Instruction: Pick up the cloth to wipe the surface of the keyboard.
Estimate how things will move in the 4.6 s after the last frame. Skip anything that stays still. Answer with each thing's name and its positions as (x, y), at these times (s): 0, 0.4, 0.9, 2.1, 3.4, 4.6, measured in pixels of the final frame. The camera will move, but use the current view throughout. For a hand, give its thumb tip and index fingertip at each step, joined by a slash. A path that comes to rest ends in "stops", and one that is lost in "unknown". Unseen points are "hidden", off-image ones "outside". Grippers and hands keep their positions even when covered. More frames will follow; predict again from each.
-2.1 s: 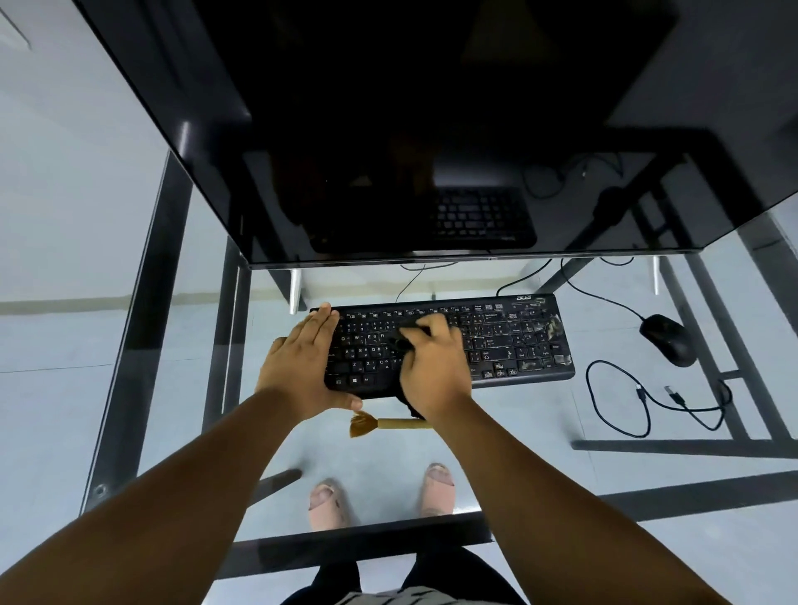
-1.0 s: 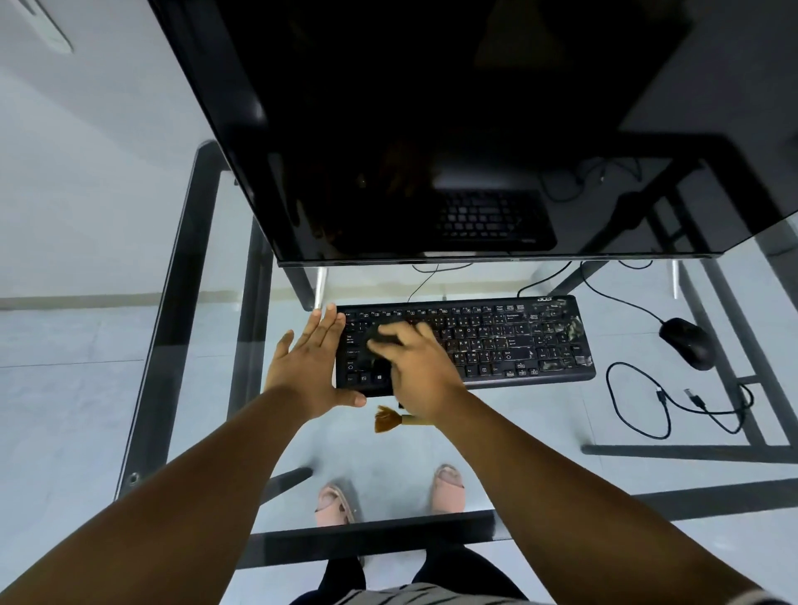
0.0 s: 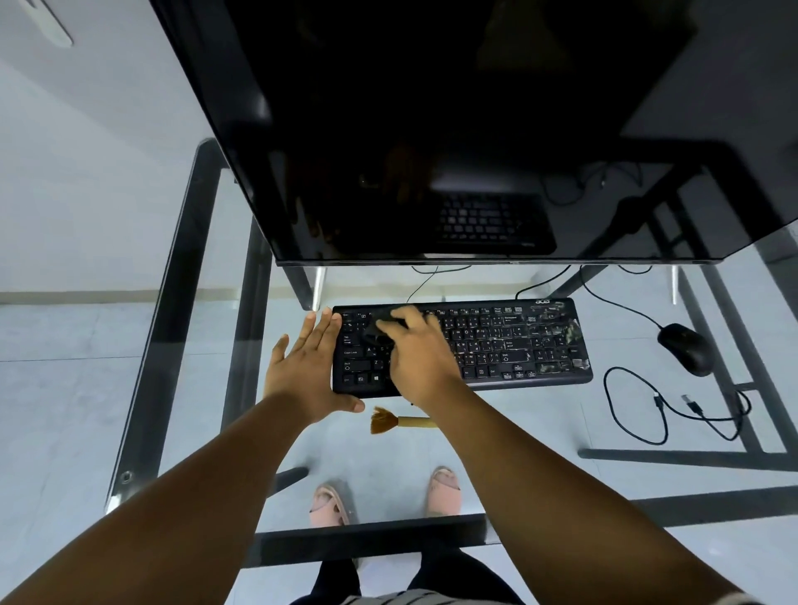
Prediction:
black cloth: (378, 334) (474, 314) (453, 340) (404, 373) (384, 388) (508, 367)
left hand: (366, 399)/(332, 310) (378, 395)/(344, 307) (374, 398)/(333, 308) (360, 394)/(336, 315) (325, 395)/(334, 328) (422, 394)/(394, 303)
right hand: (401, 349)/(381, 317) (491, 333)/(477, 299) (480, 356)/(455, 327) (430, 379)/(397, 369) (406, 401)/(378, 398) (534, 382)/(507, 361)

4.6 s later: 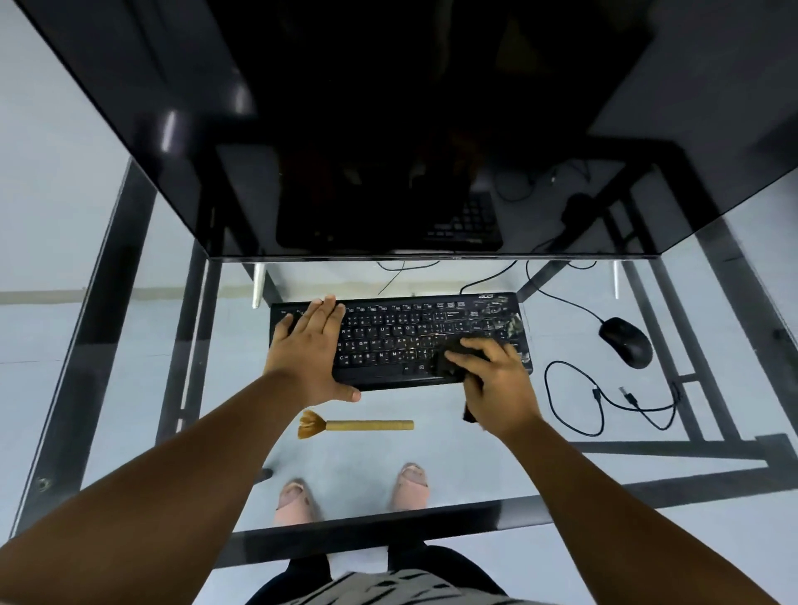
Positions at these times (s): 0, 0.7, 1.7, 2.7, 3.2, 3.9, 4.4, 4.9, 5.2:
black cloth: (453, 362) (448, 359) (396, 355) (348, 363) (347, 349) (444, 334) (481, 323) (504, 324) (469, 313)
left hand: (365, 390)/(338, 298) (382, 395)/(363, 294) (371, 384)/(333, 292) (328, 383)/(294, 296) (314, 390)/(291, 297) (327, 368)/(288, 294) (400, 375)/(363, 290) (425, 384)/(394, 290) (425, 382)/(394, 286)
right hand: (477, 377)/(451, 356) (467, 360)/(451, 338) (416, 358)/(396, 339) (362, 357)/(347, 342) (366, 346)/(353, 324) (468, 333)/(460, 306) (504, 331)/(496, 304) (528, 328)/(514, 302) (488, 327)/(474, 297)

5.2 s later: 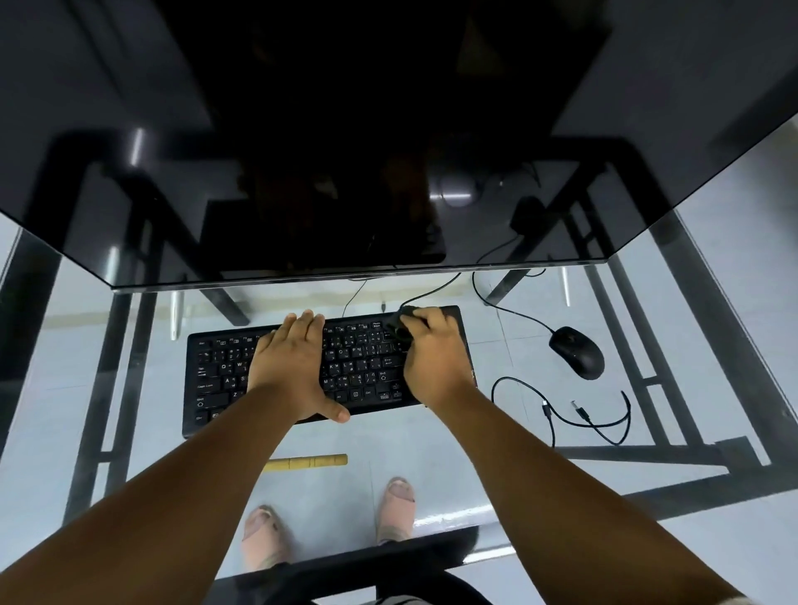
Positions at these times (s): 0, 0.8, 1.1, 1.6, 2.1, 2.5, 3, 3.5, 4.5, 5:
black cloth: (400, 333) (408, 337) (415, 342) (446, 349) (458, 371) (449, 389) (429, 402) (409, 403) (402, 350) (403, 348)
left hand: (352, 413)/(318, 309) (353, 415)/(317, 309) (352, 414)/(317, 309) (353, 414)/(325, 307) (352, 414)/(326, 306) (353, 415)/(326, 308) (354, 418)/(327, 311) (351, 417)/(324, 310) (321, 421)/(283, 315) (313, 421)/(272, 315)
right hand: (421, 347)/(406, 315) (425, 348)/(414, 316) (437, 350)/(421, 320) (468, 354)/(453, 327) (478, 384)/(460, 355) (472, 396)/(444, 385) (447, 396)/(415, 389) (422, 399)/(400, 381) (421, 352)/(407, 334) (423, 350)/(407, 331)

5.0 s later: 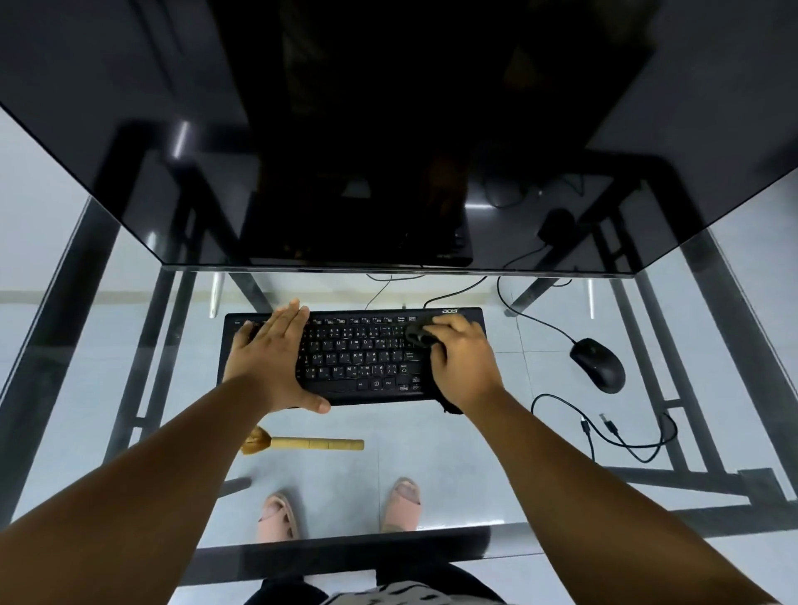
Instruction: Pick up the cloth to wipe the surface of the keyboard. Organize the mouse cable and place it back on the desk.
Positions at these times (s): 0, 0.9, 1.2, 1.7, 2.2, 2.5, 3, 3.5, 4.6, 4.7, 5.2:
black cloth: (423, 343) (312, 395) (342, 385) (357, 402) (376, 426) (375, 417) (356, 391) (210, 450) (260, 477) (259, 480) (268, 458)
small wooden brush: (304, 443) (304, 443) (304, 443) (304, 443) (304, 443) (304, 443) (304, 443) (312, 438) (337, 463) stops
left hand: (333, 404)/(302, 300) (266, 406)/(237, 310) (266, 396)/(240, 319) (333, 368)/(342, 333) (353, 378)/(356, 376) (360, 355)/(358, 357) (340, 376)/(346, 362) (217, 418)/(236, 391) (263, 468)/(248, 410) (263, 471)/(240, 412) (249, 383)/(211, 371)
right hand: (442, 346)/(428, 327) (347, 395)/(311, 392) (357, 410)/(361, 341) (380, 412)/(392, 401) (385, 440)/(389, 416) (393, 415)/(391, 406) (381, 404)/(374, 388) (302, 447)/(305, 420) (315, 466)/(343, 452) (313, 465)/(343, 452) (402, 364)/(408, 367)

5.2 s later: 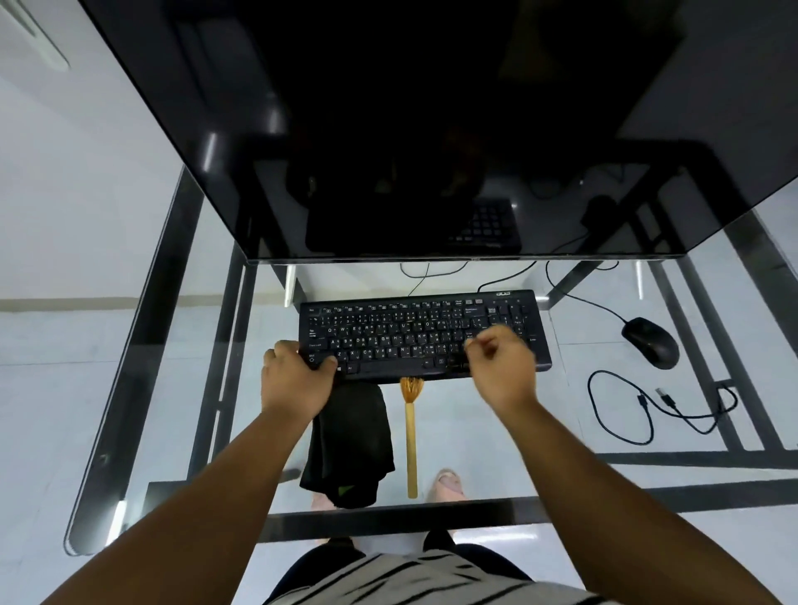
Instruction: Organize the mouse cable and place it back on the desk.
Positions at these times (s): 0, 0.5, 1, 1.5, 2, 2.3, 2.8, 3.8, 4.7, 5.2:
black keyboard: (423, 336) (420, 337) (431, 296) stops
black wired mouse: (651, 342) (651, 342) (651, 342) (651, 342) (651, 342) (644, 330) (663, 290) (721, 264) stops
black USB cable: (657, 407) (657, 407) (657, 407) (657, 407) (657, 407) (657, 407) (657, 407) (645, 395) (630, 268) (611, 312)
left hand: (334, 358)/(298, 348) (327, 326)/(326, 343) (344, 281)/(333, 292) (350, 287)/(328, 287) (464, 303)/(438, 257) (526, 319)/(500, 275) (529, 319)/(498, 276) (523, 333)/(513, 309) (539, 256)/(564, 270) (448, 248)/(439, 254)
right hand: (470, 340)/(475, 343) (529, 310)/(529, 319) (534, 275)/(529, 288) (519, 276)/(519, 276) (596, 288)/(603, 268) (638, 339)/(649, 304) (622, 314)/(642, 305) (610, 380)/(609, 364) (599, 280)/(608, 289) (617, 321)/(603, 331)

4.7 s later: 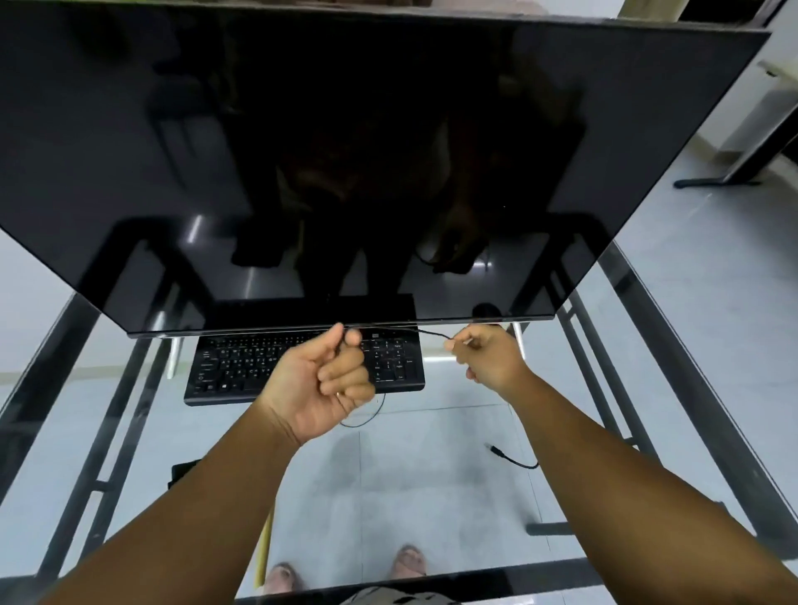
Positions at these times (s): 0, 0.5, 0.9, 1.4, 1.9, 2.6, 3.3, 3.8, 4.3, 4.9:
black USB cable: (436, 334) (390, 381) (392, 325) (388, 382) (378, 328) (362, 324) (377, 325) (362, 321) (369, 331) (371, 340)
left hand: (346, 328)/(356, 341) (287, 320)/(291, 325) (353, 326)/(388, 344) (303, 311)/(306, 303) (379, 335)/(418, 384) (337, 309)/(360, 319) (372, 333)/(383, 341) (360, 326)/(369, 331) (363, 338)/(376, 337) (370, 340)/(381, 338)
right hand: (445, 343)/(453, 352) (414, 388)/(405, 397) (426, 311)/(438, 323) (421, 395)/(414, 411) (434, 283)/(421, 283) (422, 363)/(423, 362) (418, 340)/(422, 333) (415, 316)/(404, 341) (409, 346)/(415, 336) (392, 369)/(391, 342)

